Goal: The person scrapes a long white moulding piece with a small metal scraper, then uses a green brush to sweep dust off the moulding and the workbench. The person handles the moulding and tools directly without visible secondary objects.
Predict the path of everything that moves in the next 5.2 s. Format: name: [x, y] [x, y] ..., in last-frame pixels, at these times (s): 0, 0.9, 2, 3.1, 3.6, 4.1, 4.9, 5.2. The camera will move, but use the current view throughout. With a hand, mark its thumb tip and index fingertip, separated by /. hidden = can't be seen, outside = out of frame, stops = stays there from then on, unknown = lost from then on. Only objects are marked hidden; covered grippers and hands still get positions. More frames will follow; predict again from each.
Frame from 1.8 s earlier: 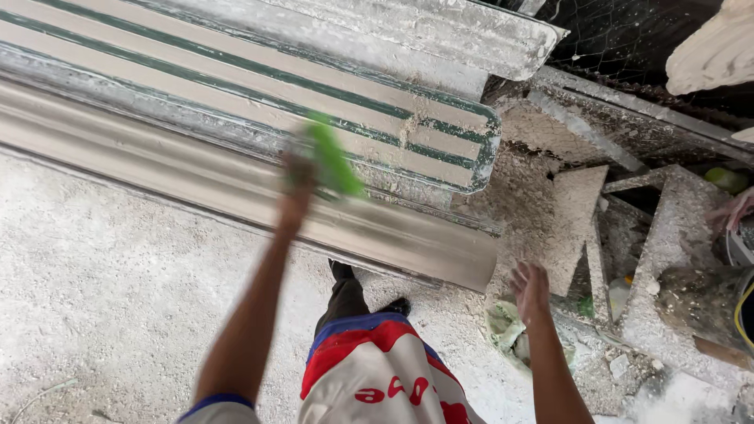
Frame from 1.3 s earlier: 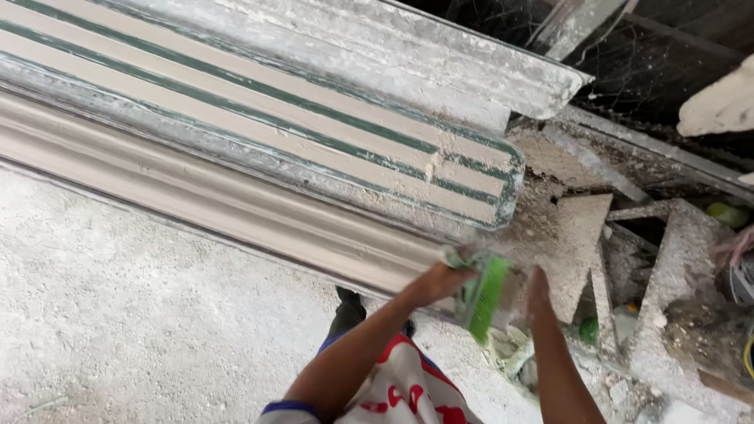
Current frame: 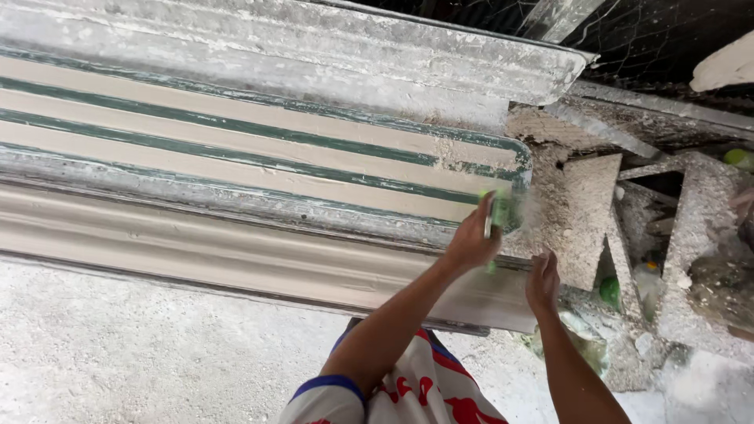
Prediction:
green hand brush: [497, 218] [445, 130] [504, 135] [521, 214] [440, 249] [440, 269] [427, 347] [285, 401]
left hand: [487, 227]/[484, 192] [434, 153]/[448, 124] [520, 137]/[523, 112] [543, 218]/[541, 186] [473, 241]/[445, 220] [428, 282]/[399, 260] [415, 360]/[409, 333] outside/[245, 401]
right hand: [541, 256]/[547, 250] [543, 264]/[558, 259] [529, 267]/[544, 264] [560, 258]/[561, 254] [608, 271]/[592, 268] [620, 283]/[610, 284] [509, 297]/[503, 283] [289, 326]/[292, 338]

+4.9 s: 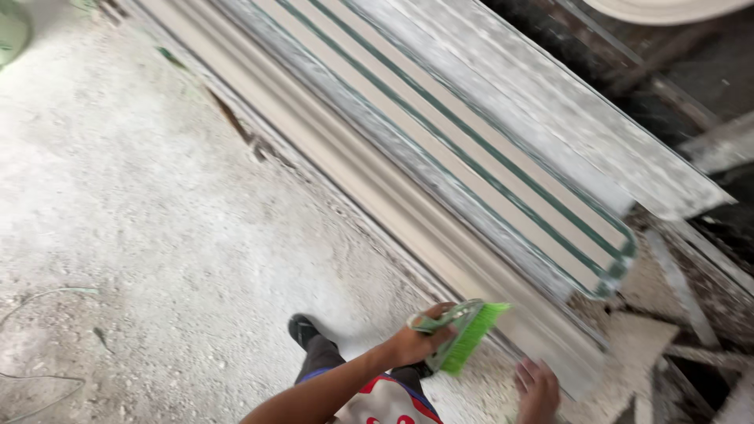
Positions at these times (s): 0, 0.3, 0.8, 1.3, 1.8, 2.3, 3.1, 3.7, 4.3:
green hand brush: [465, 333] [327, 289] [123, 180] [9, 48] outside outside outside stops
long green mould with white plaster strips: [454, 135] [454, 135] [454, 135] [454, 135] [454, 135] [454, 135] [454, 135] outside outside
left hand: [456, 330]/[459, 312] [291, 268]/[303, 260] [89, 188]/[114, 185] outside/[7, 61] outside outside outside outside outside
right hand: [540, 364]/[538, 353] [362, 242]/[351, 256] [274, 178]/[285, 194] [137, 57]/[136, 44] outside outside outside outside outside

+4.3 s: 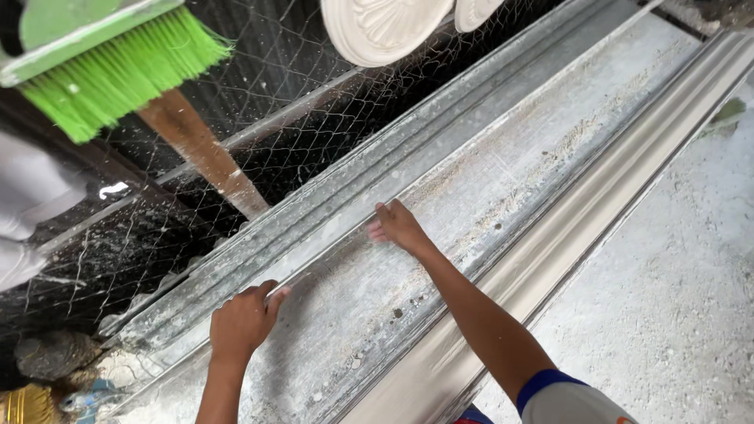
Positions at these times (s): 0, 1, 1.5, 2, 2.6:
long green mould with white plaster strips: [418, 183] [475, 247] [492, 272] [443, 260] [432, 277]
left hand: [280, 293]/[267, 290] [317, 395]/[312, 363] [311, 393]/[303, 372] [313, 345]/[307, 348] [297, 308]/[284, 322]
right hand: [375, 203]/[379, 211] [505, 226]/[507, 238] [507, 267]/[503, 269] [432, 236]/[450, 237] [382, 235]/[407, 244]

